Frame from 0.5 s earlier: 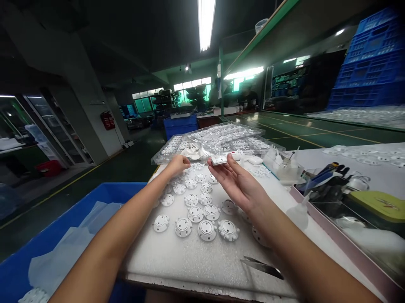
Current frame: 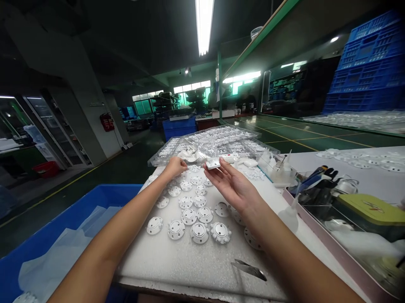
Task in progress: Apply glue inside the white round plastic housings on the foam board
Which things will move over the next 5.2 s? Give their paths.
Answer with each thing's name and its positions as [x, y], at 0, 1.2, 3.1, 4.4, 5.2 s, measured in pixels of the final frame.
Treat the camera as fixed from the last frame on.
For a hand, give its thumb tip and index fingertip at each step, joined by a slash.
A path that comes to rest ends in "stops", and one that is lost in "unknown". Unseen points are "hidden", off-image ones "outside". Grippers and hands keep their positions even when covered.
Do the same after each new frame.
white round plastic housing: [213, 163] [199, 181] [207, 202] stops
translucent glue squeeze bottle: [289, 219] [289, 219] [284, 205] [214, 186] [209, 188]
left hand: [192, 167]/[190, 168] [195, 182]/[200, 178] [207, 202]/[203, 197] [208, 203]/[207, 201] [208, 204]/[208, 202]
right hand: [220, 160]/[220, 162] [201, 173]/[201, 174] [277, 196]/[303, 200] [229, 182]/[233, 177] [229, 183]/[234, 180]

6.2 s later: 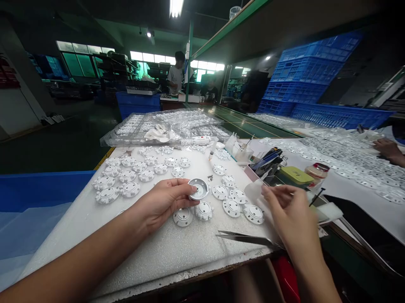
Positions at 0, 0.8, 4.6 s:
white round plastic housing: [197, 189] [198, 190] [189, 172]
thin black pick tool: [315, 197] hidden [327, 202]
left hand: [200, 188]/[195, 187] [200, 190]/[195, 188] [190, 174]/[185, 171]

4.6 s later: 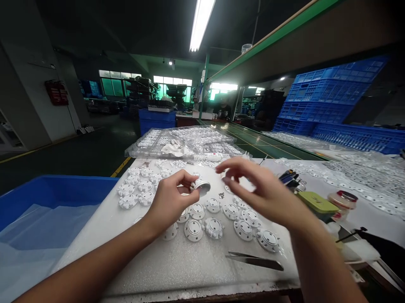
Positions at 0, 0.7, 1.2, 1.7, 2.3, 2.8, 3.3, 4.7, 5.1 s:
white round plastic housing: [202, 187] [200, 196] [212, 186] [214, 184] [209, 183] [211, 185] [209, 186] [214, 194] [210, 187]
translucent glue squeeze bottle: [267, 213] [267, 213] [267, 213] [267, 213] [267, 213] [267, 213] [267, 213] [268, 212] [275, 177]
left hand: [203, 189]/[199, 186] [199, 169]/[198, 168] unknown
right hand: [230, 184]/[221, 168] [211, 196]/[201, 189] [222, 187]/[213, 179] [223, 186]/[215, 177] [217, 189]/[215, 185] [217, 189]/[217, 189] [216, 189]/[216, 186] [262, 211]/[272, 210] [268, 172]/[275, 165]

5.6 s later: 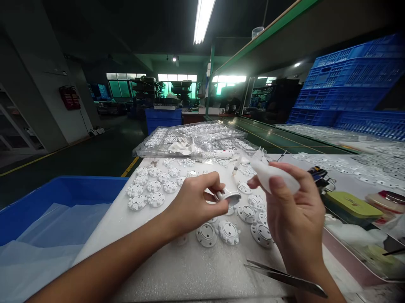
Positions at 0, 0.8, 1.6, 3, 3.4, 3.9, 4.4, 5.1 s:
white round plastic housing: [230, 198] [247, 211] [241, 213] [226, 197] [229, 201] stops
translucent glue squeeze bottle: [273, 177] [262, 173] [254, 176] [296, 210] [289, 213] [288, 214] [287, 214] [289, 212]
left hand: [230, 202]/[217, 197] [246, 209]/[239, 216] [232, 216]/[232, 219] [226, 196]/[213, 191] [230, 198]/[216, 193] stops
right hand: [273, 180]/[274, 166] [262, 173]/[264, 171] [256, 176]/[254, 175] [287, 192]/[304, 194] [279, 199]/[291, 198] [278, 201]/[289, 201] [279, 200]/[291, 200] [280, 196]/[293, 200]

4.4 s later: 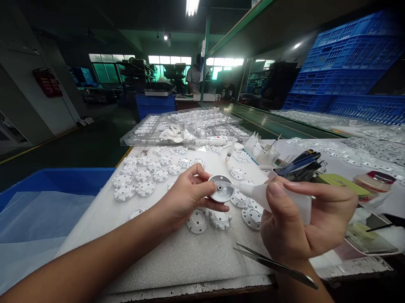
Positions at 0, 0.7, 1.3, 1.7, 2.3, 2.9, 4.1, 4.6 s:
white round plastic housing: [221, 189] [220, 188] [220, 188] [221, 189] [219, 181] [226, 186] [243, 207] [247, 210]
translucent glue squeeze bottle: [282, 199] [284, 196] [279, 190] [280, 190] [306, 166] hidden hidden hidden
left hand: [221, 185]/[207, 180] [223, 185]/[207, 179] [225, 186]/[207, 179] [220, 189]/[208, 179] [206, 185]/[206, 196] [215, 193]/[216, 207] [243, 206]/[233, 209] [244, 213]/[235, 210]
right hand: [273, 185]/[286, 183] [275, 180]/[288, 183] [276, 175]/[285, 175] [275, 176]/[281, 174] [324, 157]/[332, 164] unknown

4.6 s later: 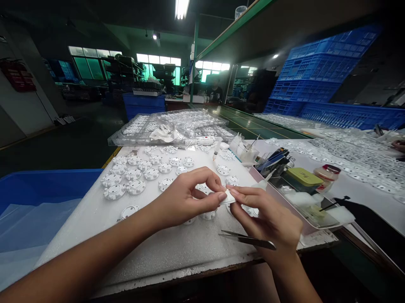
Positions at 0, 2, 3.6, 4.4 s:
white round plastic housing: [228, 197] [219, 190] [219, 193] [221, 216]
thin black pick tool: [329, 206] [262, 196] [335, 211] [335, 211]
left hand: [225, 199]/[218, 197] [220, 186]/[204, 180] [219, 203]/[209, 196] [213, 217]/[231, 216]
right hand: [233, 205]/[232, 197] [286, 205]/[270, 198] [339, 204]/[398, 188] [249, 190]/[257, 193]

